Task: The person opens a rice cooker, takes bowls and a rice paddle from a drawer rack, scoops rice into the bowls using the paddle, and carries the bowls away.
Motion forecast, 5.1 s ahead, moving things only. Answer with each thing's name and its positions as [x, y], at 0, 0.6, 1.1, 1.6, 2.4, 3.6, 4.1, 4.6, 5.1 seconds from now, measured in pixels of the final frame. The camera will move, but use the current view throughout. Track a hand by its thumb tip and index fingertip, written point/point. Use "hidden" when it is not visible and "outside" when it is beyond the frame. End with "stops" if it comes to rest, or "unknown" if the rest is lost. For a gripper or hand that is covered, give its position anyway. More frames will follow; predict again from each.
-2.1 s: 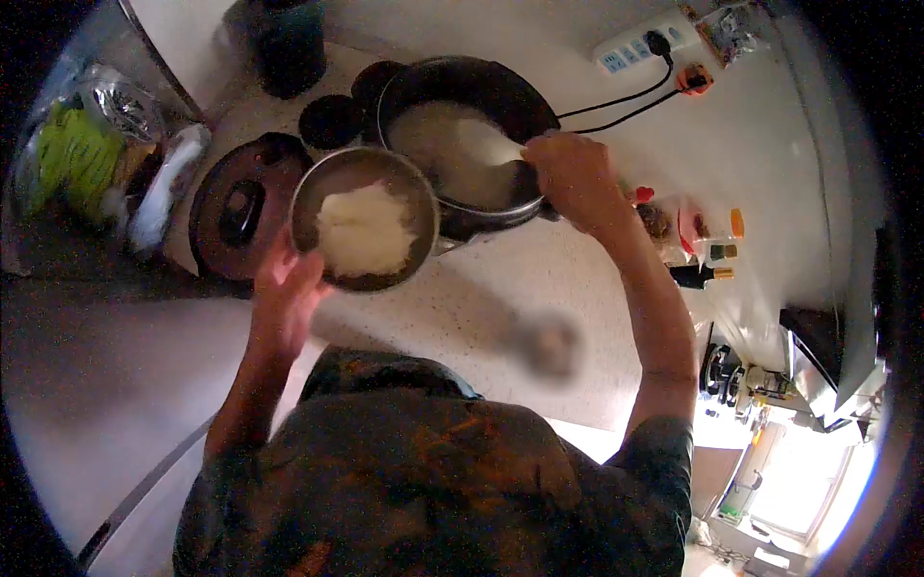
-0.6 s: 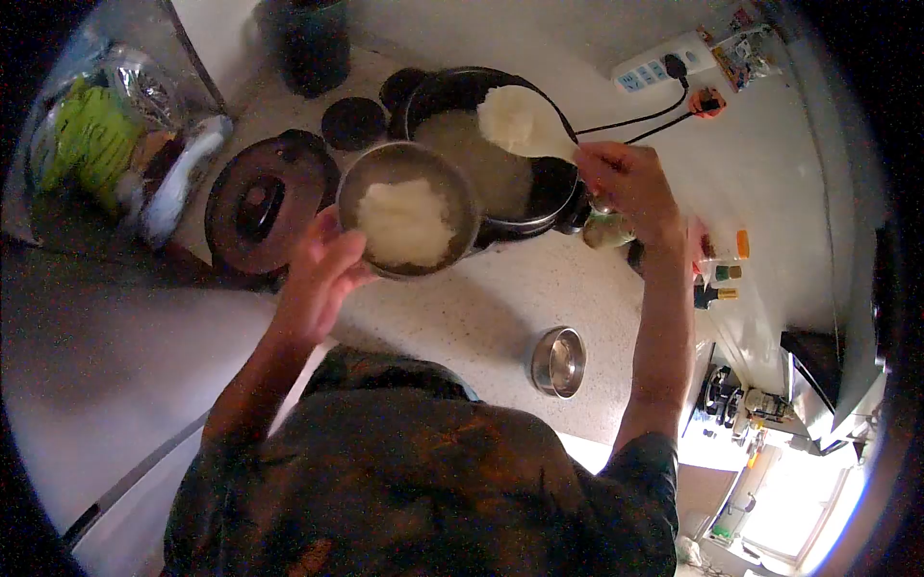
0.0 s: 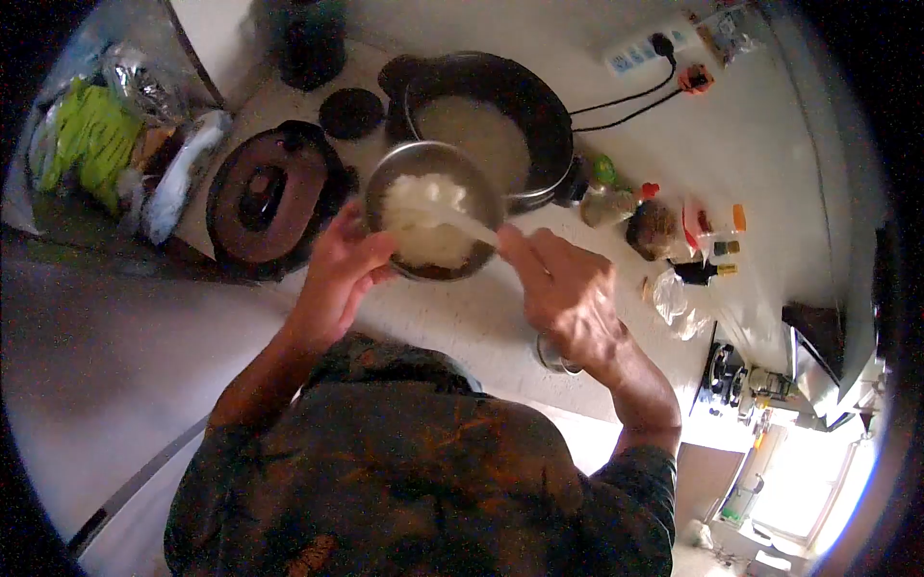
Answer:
stainless steel bowl: [433, 211] [563, 282] [613, 287] [606, 292] stops
stainless steel bowl: [553, 356] [553, 356] [553, 356] [563, 338] [437, 288] [370, 233] [427, 204] [431, 212] [396, 233]
white plastic rice paddle: [455, 219] [664, 295] [679, 369] [671, 334] [513, 149] [459, 131] [518, 110] [470, 184] [504, 134]
left hand: [379, 237]/[375, 206] [539, 281]/[534, 273] [608, 277]/[600, 277] [556, 327]/[550, 317] [413, 301]/[421, 271] [335, 272]/[324, 235] [391, 228]/[377, 182] [415, 241]/[382, 186] [384, 266]/[338, 207]
right hand: [527, 259]/[513, 235] [674, 339]/[677, 329] [676, 401]/[681, 391] [674, 367]/[677, 359] [556, 171]/[557, 167] [478, 138]/[486, 146] [558, 138]/[556, 141] [549, 223]/[523, 208] [538, 136]/[539, 136]

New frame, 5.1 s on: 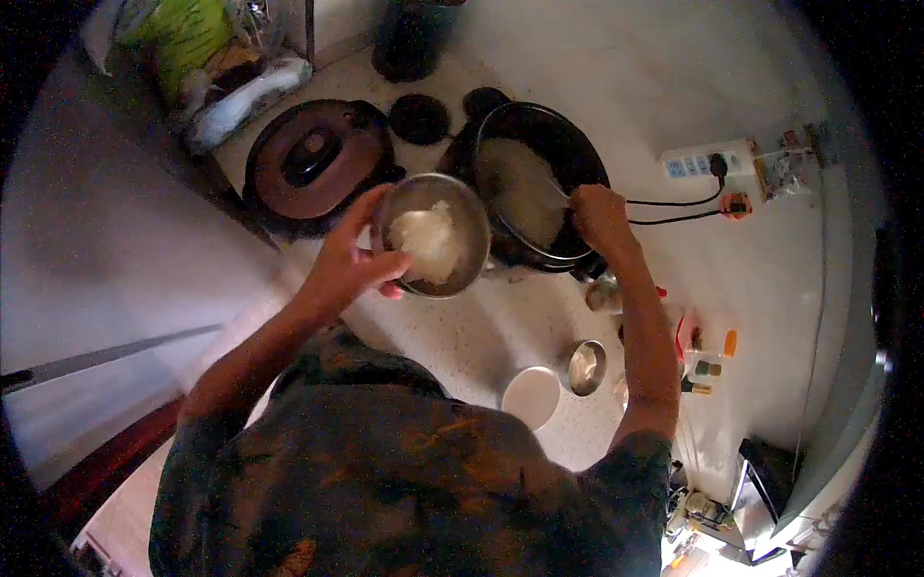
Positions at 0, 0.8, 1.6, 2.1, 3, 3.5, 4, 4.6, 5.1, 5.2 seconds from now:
stainless steel bowl: [432, 235] [427, 232] [451, 235] [454, 247] [489, 333] [545, 330] stops
white bowl: [530, 398] [530, 398] [530, 398] [530, 398] [530, 398] [530, 398] [494, 380] [394, 291] [410, 252] [413, 249]
white plastic rice paddle: [550, 192] [533, 193] [558, 176] [506, 231] [616, 309] [635, 316] [572, 226] [547, 200] [531, 184] [529, 184]
left hand: [409, 259]/[386, 191] [403, 256]/[380, 195] [424, 262]/[396, 194] [433, 276]/[404, 206] [475, 346]/[479, 305] [518, 368]/[497, 360] [469, 379]/[470, 378] [354, 311]/[354, 280] [362, 258]/[370, 240] [363, 255]/[372, 239]
right hand: [580, 205]/[580, 205] [538, 203]/[531, 203] [593, 202]/[592, 212] [570, 286]/[562, 260] [638, 362]/[644, 347] [650, 367]/[655, 354] [603, 238]/[607, 235] [581, 197]/[576, 199] [552, 200]/[541, 195] [546, 202]/[532, 200]

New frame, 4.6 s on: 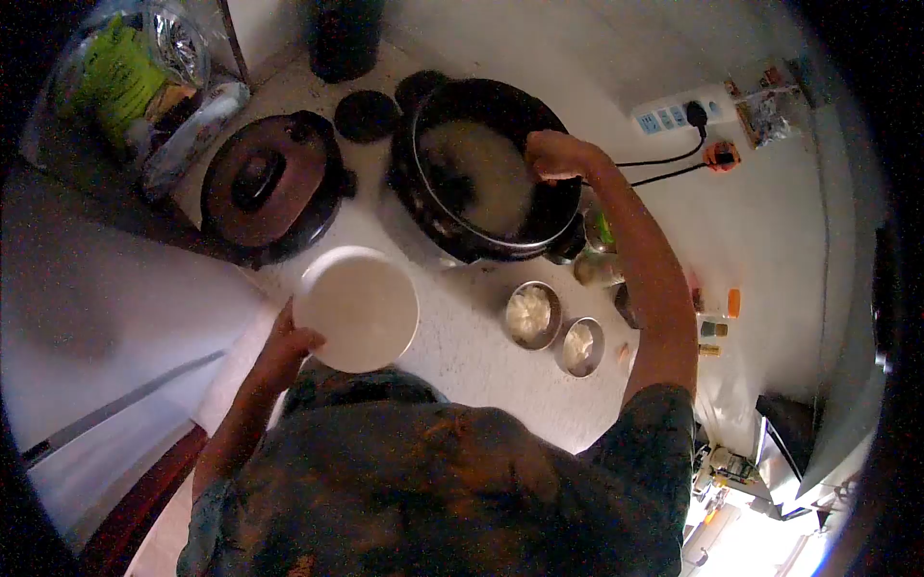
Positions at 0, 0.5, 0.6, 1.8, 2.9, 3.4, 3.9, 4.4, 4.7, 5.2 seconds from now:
white bowl: [355, 309] [356, 268] [359, 264] [409, 241] [368, 240] [368, 237] [368, 241] [368, 245] [366, 260] [356, 277]
white plastic rice paddle: [509, 182] [490, 165] [489, 166] [499, 185] hidden hidden [468, 153] [506, 142] [427, 225] [385, 288]
left hand: [320, 335]/[319, 300] [309, 286]/[322, 261] [310, 282]/[324, 259] [385, 278]/[392, 213] [329, 258]/[330, 233] [327, 260]/[327, 240] [325, 256]/[328, 236] [337, 300]/[333, 227] [347, 312]/[342, 234] [346, 321]/[332, 240]
right hand: [545, 172]/[541, 174] [516, 179]/[503, 176] [509, 182]/[494, 182] [573, 213]/[568, 195] [530, 170]/[537, 164] [479, 175]/[473, 163] [472, 165]/[464, 157] [547, 176]/[542, 183] [510, 269]/[496, 240] [458, 330]/[442, 307]

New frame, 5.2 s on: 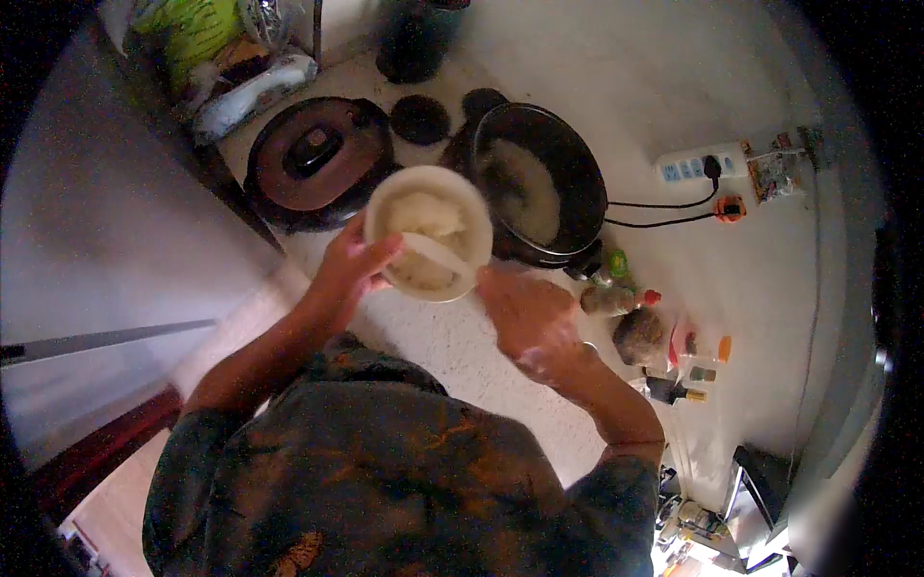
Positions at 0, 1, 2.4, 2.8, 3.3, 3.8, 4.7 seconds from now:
stainless steel bowl: [539, 327] [539, 327] [505, 398] [480, 440] [473, 443] [471, 438] [518, 458]
white bowl: [427, 234] [404, 297] [422, 324] [492, 353] [532, 366] [570, 382] [611, 380]
white plastic rice paddle: [440, 255] [572, 208] stops
left hand: [392, 283]/[399, 206] [383, 310]/[391, 280] [384, 326]/[398, 307] [472, 335]/[489, 330] [530, 343]/[534, 353] [584, 349]/[585, 364] [611, 350]/[615, 358]
right hand: [495, 307]/[486, 283] [622, 235]/[627, 229] [495, 426]/[488, 415] [461, 457]/[461, 448] [457, 449]/[454, 443] [462, 427]/[461, 423] [506, 473]/[498, 463]

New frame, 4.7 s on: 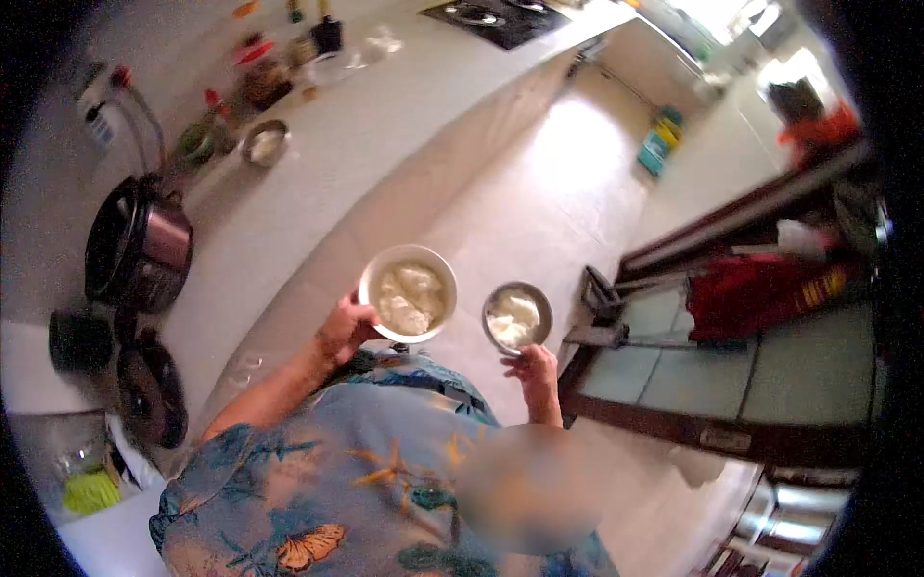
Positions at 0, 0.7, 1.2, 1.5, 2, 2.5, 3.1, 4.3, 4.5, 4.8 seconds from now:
stainless steel bowl: [517, 317] [393, 202] [384, 186] [384, 186] [384, 186] hidden hidden hidden hidden hidden
white bowl: [407, 293] [301, 268] [296, 257] [296, 257] hidden hidden hidden hidden hidden hidden
left hand: [376, 324]/[384, 287] [299, 293]/[302, 282] [364, 238]/[341, 235] [585, 154]/[565, 140] [633, 111]/[624, 120] [670, 82]/[669, 85] [738, 27]/[737, 25] [721, 51]/[717, 53] [722, 46]/[720, 46] [715, 32]/[713, 33]
right hand: [528, 345]/[521, 345] [413, 210]/[410, 219] [515, 191]/[524, 205] [600, 148]/[584, 152] [671, 146]/[652, 149] [722, 138]/[719, 143] [795, 63]/[791, 63] [744, 46]/[743, 48] [739, 42]/[738, 44] [732, 31]/[731, 34]

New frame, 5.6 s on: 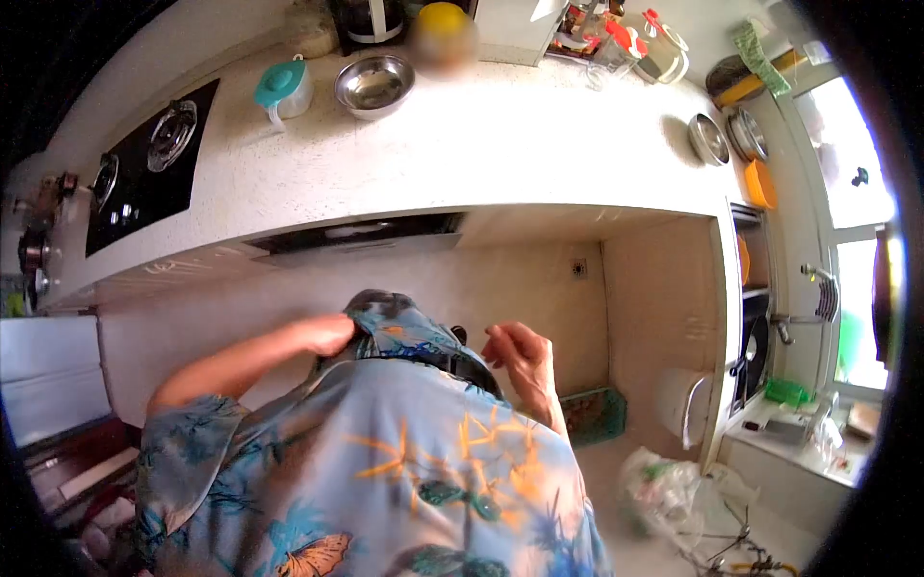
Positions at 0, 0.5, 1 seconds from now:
left hand: [338, 346]/[334, 345] [398, 358]/[399, 356] [339, 357]/[349, 347]
right hand: [497, 330]/[490, 335] [547, 331]/[540, 339] [508, 324]/[506, 330]

